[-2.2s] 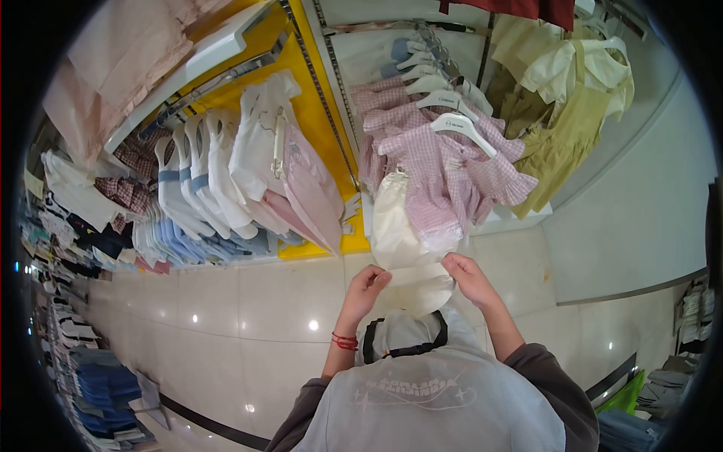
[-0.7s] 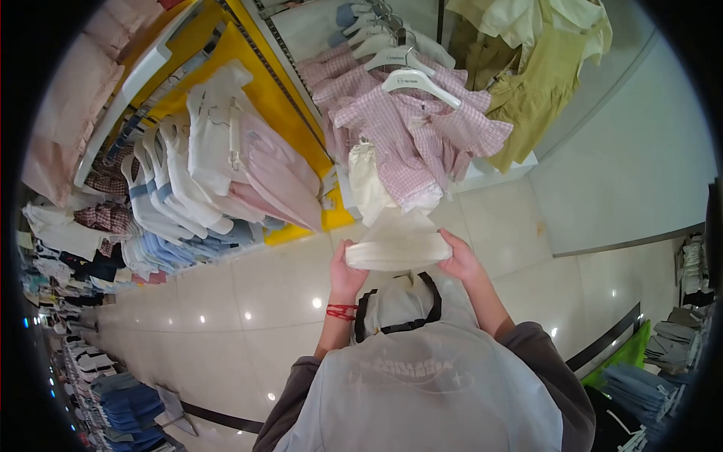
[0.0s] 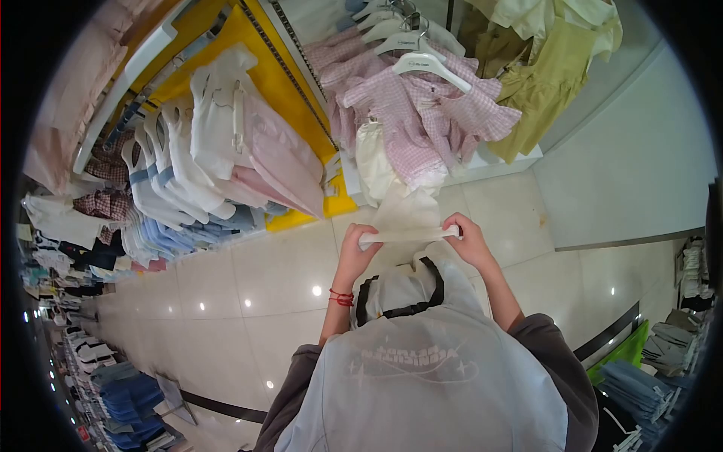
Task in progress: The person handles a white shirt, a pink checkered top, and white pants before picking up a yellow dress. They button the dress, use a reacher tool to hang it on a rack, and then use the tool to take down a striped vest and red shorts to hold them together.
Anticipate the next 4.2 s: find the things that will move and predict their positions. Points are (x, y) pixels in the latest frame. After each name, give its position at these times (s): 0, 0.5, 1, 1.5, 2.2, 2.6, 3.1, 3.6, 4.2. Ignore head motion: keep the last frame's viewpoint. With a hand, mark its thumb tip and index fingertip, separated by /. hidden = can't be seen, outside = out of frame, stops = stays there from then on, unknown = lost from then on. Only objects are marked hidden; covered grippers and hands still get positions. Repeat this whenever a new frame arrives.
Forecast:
white pants: (398, 206) (392, 204) (390, 205) (386, 204) (380, 206) (381, 200) (387, 202) (388, 210) (401, 211)
left hand: (380, 244)/(375, 233) (357, 237)/(356, 232) (352, 234)/(347, 229) (349, 233)/(358, 231) (343, 238)/(333, 234) (353, 244)/(347, 236) (349, 237)/(356, 237) (354, 235)/(360, 227) (377, 253)/(378, 253)
right hand: (447, 236)/(450, 226) (452, 229)/(456, 223) (446, 225)/(452, 225) (440, 224)/(433, 225) (433, 230)/(438, 228) (442, 220)/(444, 214) (444, 220)/(441, 213) (436, 234)/(429, 231) (439, 242)/(435, 244)

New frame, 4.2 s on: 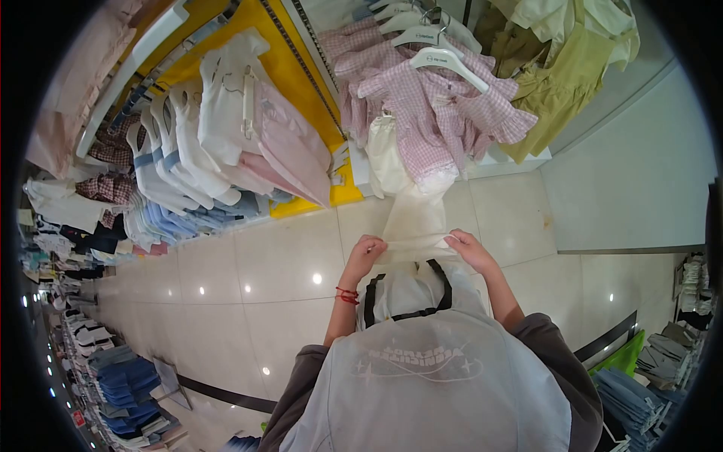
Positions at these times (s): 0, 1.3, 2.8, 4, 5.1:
white pants: (410, 206) (401, 200) (398, 198) (404, 203) (441, 206)
left hand: (384, 247)/(385, 246) (367, 239)/(367, 231) (364, 221)/(378, 218) (362, 245)/(361, 239) (424, 253)/(422, 249)
right hand: (447, 239)/(443, 240) (459, 231)/(455, 224) (442, 227)/(439, 219) (447, 240)/(451, 235) (473, 267)/(472, 260)

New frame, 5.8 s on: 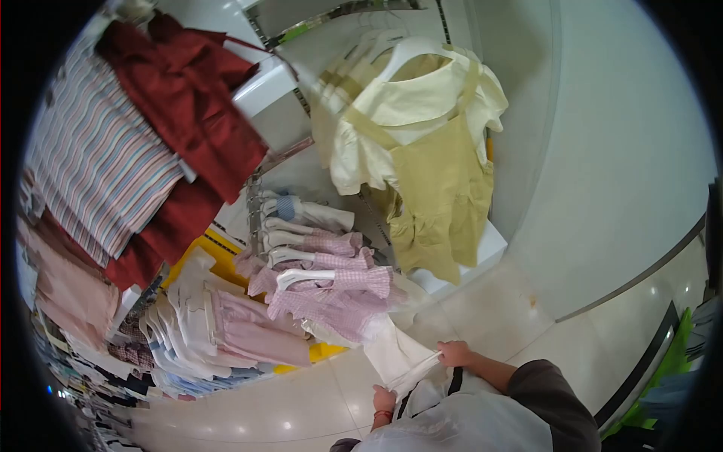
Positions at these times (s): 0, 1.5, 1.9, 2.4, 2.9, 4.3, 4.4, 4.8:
white pants: (393, 353) (408, 294) stops
yellow pinafore dress with short-sleeved cream blouse: (432, 169) (430, 166) (430, 177) (441, 179) (444, 172) (438, 182) (440, 177) (431, 192)
left hand: (390, 392)/(380, 389) (401, 219)/(397, 221) (409, 243)/(404, 242) (398, 255)/(396, 256) (412, 250)/(413, 249) (391, 250)/(383, 252) (395, 251)/(382, 252) (434, 275)/(429, 274)
right hand: (441, 357)/(441, 352) (500, 181)/(505, 169) (495, 181)/(494, 179) (527, 188)/(527, 185) (515, 196)/(513, 189) (510, 180)/(510, 176) (511, 179)/(509, 175) (507, 230)/(500, 226)

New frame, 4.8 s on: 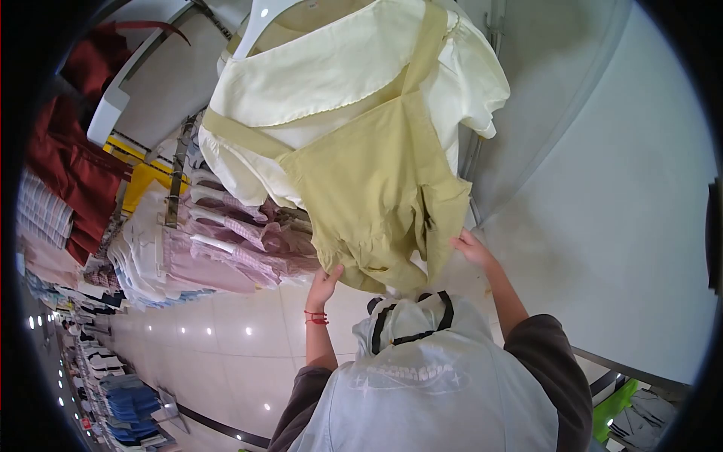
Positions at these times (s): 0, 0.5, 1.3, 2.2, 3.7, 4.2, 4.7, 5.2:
yellow pinafore dress with short-sleeved cream blouse: (364, 169) (364, 185) (375, 172) (375, 150) (320, 193) (343, 181) (340, 172) (336, 174)
left hand: (340, 266)/(341, 260) (296, 264)/(293, 264) (349, 286)/(355, 276) (401, 311)/(396, 296) (297, 297)/(331, 300) (319, 330)/(336, 331) (272, 329)/(281, 328) (261, 327)/(267, 331)
right hand: (449, 240)/(446, 229) (478, 251)/(479, 246) (417, 275)/(428, 249) (402, 278)/(393, 268) (319, 320)/(313, 306) (366, 262)/(359, 247) (332, 250)/(328, 229) (287, 268)/(279, 256)

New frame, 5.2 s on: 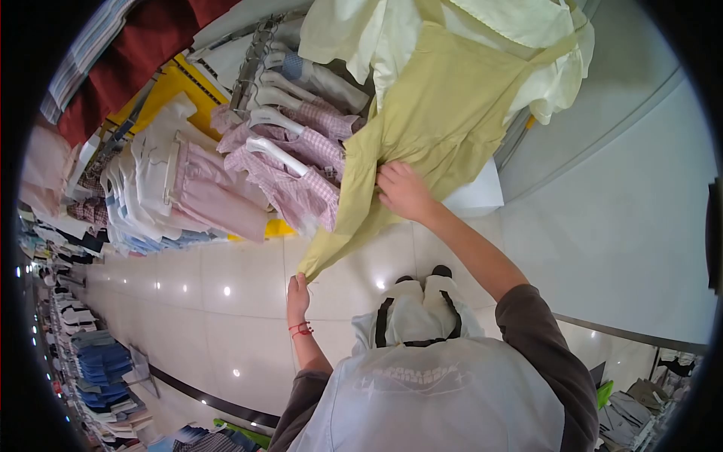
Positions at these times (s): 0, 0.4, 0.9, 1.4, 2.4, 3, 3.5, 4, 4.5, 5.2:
yellow pinafore dress with short-sleeved cream blouse: (446, 113) (459, 118) (469, 125) (464, 118) (458, 115) (458, 125) (440, 122) (403, 107) (401, 112) (434, 116)
yellow pinafore dress with long-sleeved cream blouse: hidden hidden hidden hidden (588, 48) (588, 48) (588, 48) (588, 48) (550, 63) (617, 108)
left hand: (300, 274)/(302, 281) (344, 274)/(336, 261) (439, 235)/(430, 228) (472, 242)/(446, 243) (462, 212)/(452, 189) (457, 205)/(452, 210) (430, 198)/(421, 196) (371, 201)/(362, 191) (362, 215)/(356, 201) (380, 202)/(371, 187)
right hand: (381, 195)/(377, 179) (391, 235)/(391, 225) (412, 266)/(412, 250) (435, 275)/(431, 255) (473, 229)/(473, 225) (511, 226)/(522, 207) (493, 239)/(488, 231) (511, 166)/(520, 151) (518, 118)/(527, 111) (566, 176)/(561, 158)

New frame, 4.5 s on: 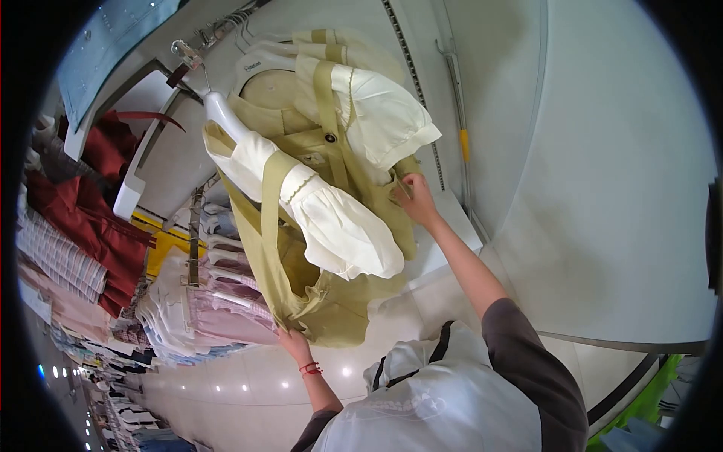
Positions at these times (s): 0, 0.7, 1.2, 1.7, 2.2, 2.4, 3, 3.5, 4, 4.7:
yellow pinafore dress with short-sleeved cream blouse: (294, 243) (324, 231) (343, 212) (335, 223) (336, 219) (349, 209) (375, 200) (358, 196) (322, 216) (273, 216)
yellow pinafore dress with long-sleeved cream blouse: (356, 141) (394, 162) (394, 175) (390, 166) (403, 140) (420, 111) (454, 71) (441, 67) (195, 198) (195, 198)
left hand: (291, 330)/(287, 320) (304, 316)/(293, 308) (407, 285)/(391, 273) (392, 296)/(387, 293) (368, 297)/(358, 286) (298, 248)/(291, 242) (346, 212)/(358, 210) (337, 221)/(337, 211) (314, 273)/(304, 259) (283, 284)/(270, 276)
right hand: (397, 191)/(407, 175) (429, 247)/(429, 222) (409, 322)/(413, 292) (433, 281)/(433, 274) (437, 280)/(439, 276) (464, 255)/(464, 251) (469, 239)/(473, 227) (461, 221)/(467, 213) (271, 304)/(263, 295) (275, 288)/(276, 269)

